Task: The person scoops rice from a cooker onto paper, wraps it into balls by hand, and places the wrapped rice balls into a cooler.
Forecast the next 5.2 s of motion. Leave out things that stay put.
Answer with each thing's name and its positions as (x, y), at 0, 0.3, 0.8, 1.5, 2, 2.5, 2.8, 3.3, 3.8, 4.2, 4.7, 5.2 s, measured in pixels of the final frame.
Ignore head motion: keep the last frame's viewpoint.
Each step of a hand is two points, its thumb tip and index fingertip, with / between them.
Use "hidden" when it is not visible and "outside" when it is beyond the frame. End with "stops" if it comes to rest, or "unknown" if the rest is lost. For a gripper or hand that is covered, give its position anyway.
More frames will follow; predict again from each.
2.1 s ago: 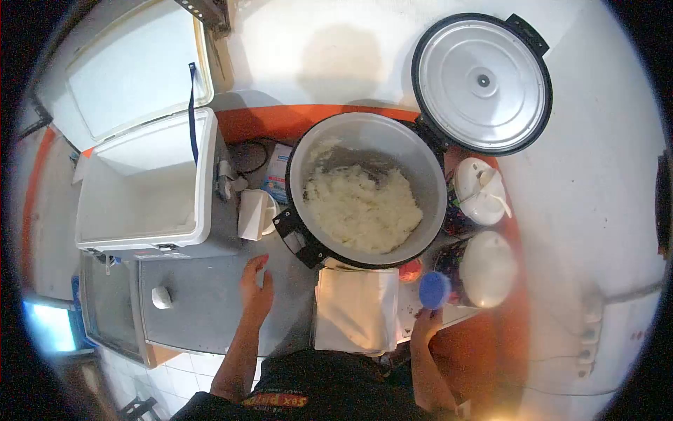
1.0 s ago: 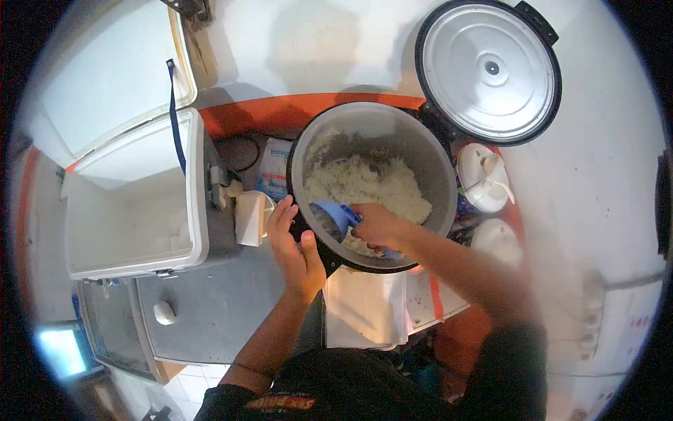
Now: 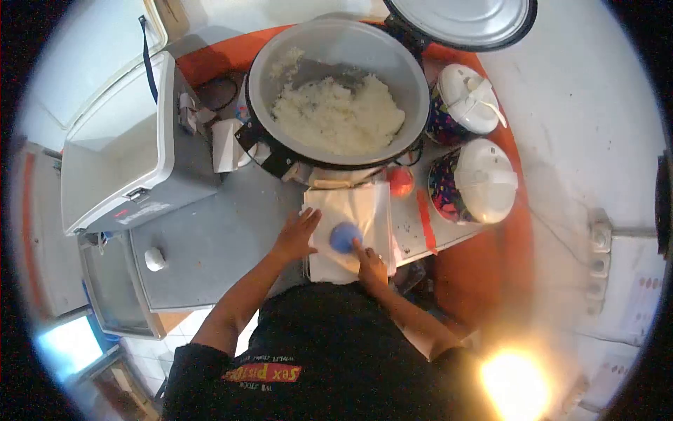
blue plastic rice scoop: (345, 238) (348, 238) (421, 160) (412, 152) stops
paper-wrapped rice ball: (345, 234) (345, 234) (353, 234) (347, 249) (345, 263) (354, 260) (357, 244) (349, 244) (348, 249) (347, 236) (339, 235) (330, 235)
left hand: (316, 248)/(319, 210) (318, 237)/(324, 208) (334, 217)/(338, 198) (334, 249)/(339, 245) (329, 251)/(320, 240) (349, 252)/(347, 240) (346, 243)/(343, 238) (334, 231)/(332, 227) (326, 249)/(333, 238) (331, 227)/(330, 227) (325, 246)/(329, 236) (318, 244)/(323, 236)
right hand: (361, 259)/(354, 238) (365, 259)/(362, 233) (417, 180)/(423, 160) (359, 256)/(348, 231) (364, 263)/(357, 245) (359, 253)/(357, 243) (368, 238)/(370, 236) (367, 231)/(366, 231) (371, 250)/(365, 237) (368, 222)/(366, 215) (334, 238)/(355, 222) (317, 240)/(328, 211)

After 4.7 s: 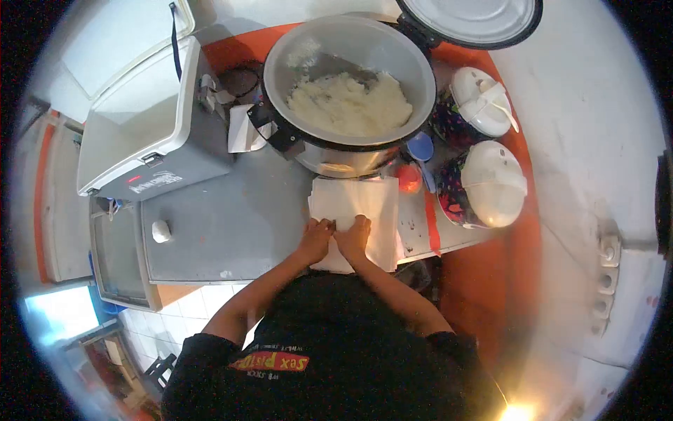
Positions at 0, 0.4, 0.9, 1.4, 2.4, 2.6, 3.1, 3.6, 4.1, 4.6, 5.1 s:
blue plastic rice scoop: (421, 148) (421, 148) (421, 148) (433, 154) (471, 171) (407, 54) (328, 100) (306, 108) (328, 66) (345, 227) (353, 229)
paper-wrapped rice ball: (162, 232) (162, 232) (162, 232) (162, 232) (140, 211) stops
paper-wrapped rice ball: (342, 224) (331, 221) (257, 210) (187, 219) (153, 205) stops
left hand: (327, 233)/(332, 223) (318, 228)/(324, 221) (253, 215)/(250, 203) (184, 220)/(171, 222) (161, 202)/(138, 200) (168, 201)/(154, 207) (282, 104)/(261, 87) (277, 105)/(257, 86) (299, 179)/(288, 165) (323, 243)/(332, 201) (320, 225)/(332, 199)
right hand: (337, 226)/(359, 213) (317, 222)/(332, 197) (372, 186)/(376, 178) (432, 148)/(420, 148) (460, 182)/(460, 177) (416, 83)/(417, 61) (345, 98)/(346, 99) (331, 111)/(331, 105) (328, 81)/(328, 87) (362, 244)/(362, 221) (364, 253)/(364, 227)

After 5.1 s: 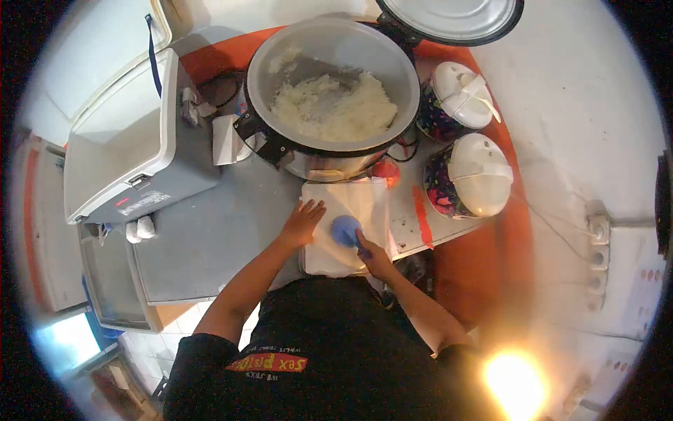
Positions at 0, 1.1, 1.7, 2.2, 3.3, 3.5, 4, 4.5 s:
blue plastic rice scoop: (346, 232) (419, 144) stops
paper-wrapped rice ball: (343, 229) (349, 222) (339, 237) (342, 248) (349, 231) (347, 230) (345, 236) (346, 223)
left hand: (313, 230)/(323, 204) (339, 196)/(345, 184) (306, 217)/(309, 207) (328, 261)/(322, 258) (330, 224)/(326, 222) (326, 221)/(324, 220) (327, 228)/(327, 221) (324, 223)/(326, 222)
right hand: (360, 253)/(357, 228) (362, 203)/(358, 201) (359, 254)/(347, 230) (352, 258)/(352, 234) (365, 229)/(365, 225) (366, 225)/(365, 223) (364, 232)/(363, 222) (361, 222)/(362, 209)

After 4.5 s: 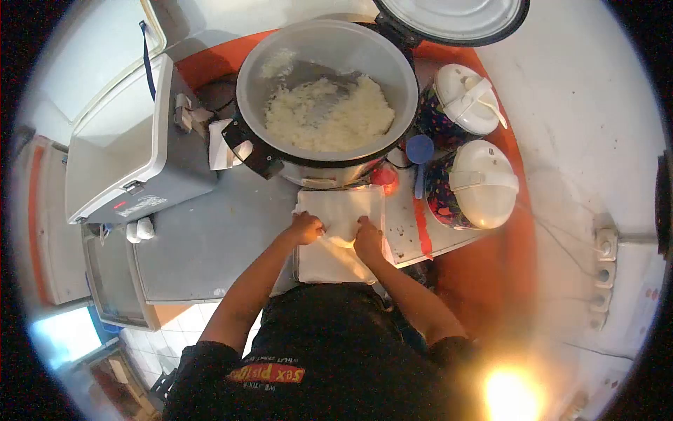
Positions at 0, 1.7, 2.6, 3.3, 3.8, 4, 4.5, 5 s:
blue plastic rice scoop: (420, 151) hidden hidden (333, 57) (285, 91) (278, 113) (272, 114) (267, 58)
paper-wrapped rice ball: (340, 233) (204, 233) (154, 225) stops
left hand: (319, 231)/(322, 230) (192, 237)/(197, 232) (157, 226)/(156, 236) (227, 126)/(213, 112) (236, 116)/(225, 105) (235, 116)/(226, 105) (231, 116)/(223, 104) (231, 123)/(212, 108)
right hand: (357, 231)/(359, 218) (375, 189)/(379, 189) (404, 159)/(413, 156) (361, 64)/(360, 48) (298, 95)/(300, 92) (300, 119)/(305, 119) (297, 126)/(297, 126) (279, 78)/(280, 83)

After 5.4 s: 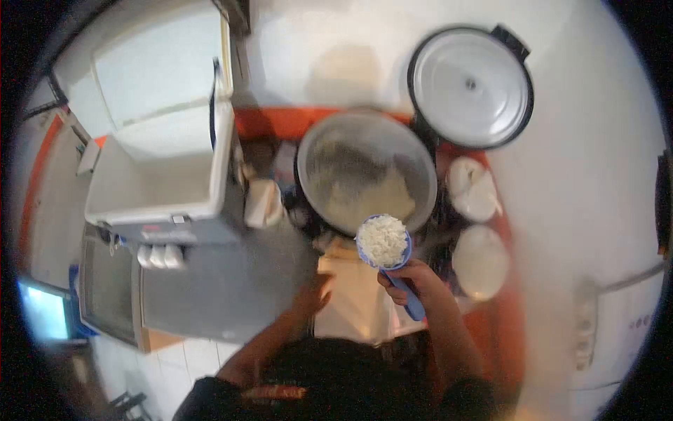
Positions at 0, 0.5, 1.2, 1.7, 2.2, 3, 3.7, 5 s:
blue plastic rice scoop: (385, 244) (354, 299) (411, 264) hidden hidden hidden hidden hidden
paper-wrapped rice ball: hidden (352, 300) (362, 293) (362, 305) (358, 310) (356, 307) (357, 295) (358, 282)
left hand: (330, 292)/(330, 271) (326, 316)/(333, 276) (348, 289)/(349, 271) (348, 294)/(351, 287) (325, 292)/(326, 285) (355, 315)/(354, 306) (340, 292)/(335, 288) (339, 291)/(336, 286)
right hand: (390, 269)/(382, 268) (363, 322)/(361, 300) (411, 275)/(420, 260) (364, 284)/(371, 266) (349, 324)/(351, 304) (354, 333)/(358, 313) (364, 301)/(362, 291) (367, 290)/(370, 285)

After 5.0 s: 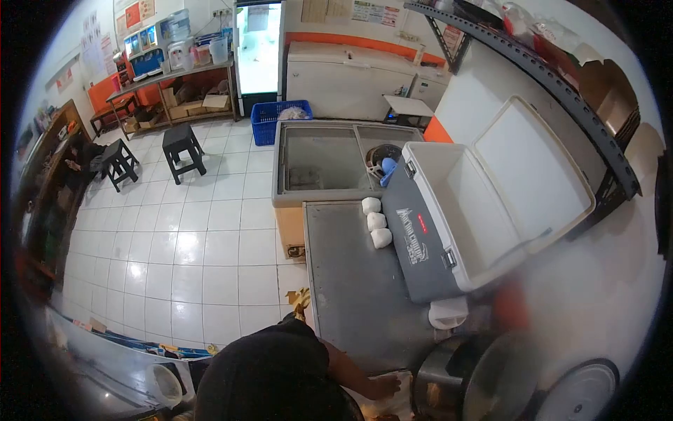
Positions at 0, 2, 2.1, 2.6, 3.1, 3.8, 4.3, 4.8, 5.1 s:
blue plastic rice scoop: hidden hidden hidden outside (487, 382) (472, 374) (505, 391) (381, 403) (376, 405)
paper-wrapped rice ball: (389, 405) (381, 252) (396, 260) stops
left hand: (385, 394)/(388, 390) (379, 261)/(379, 248) (391, 266)/(380, 256) (451, 337)/(456, 326) (483, 349)/(488, 342) (481, 348)/(484, 344) (440, 366)/(447, 361) (368, 388)/(407, 387) (366, 387)/(406, 385)
right hand: (372, 412)/(379, 413) outside outside outside (485, 394)/(487, 393) (475, 388)/(471, 383) (496, 402)/(494, 397) (364, 414)/(382, 410) (361, 416)/(377, 412)

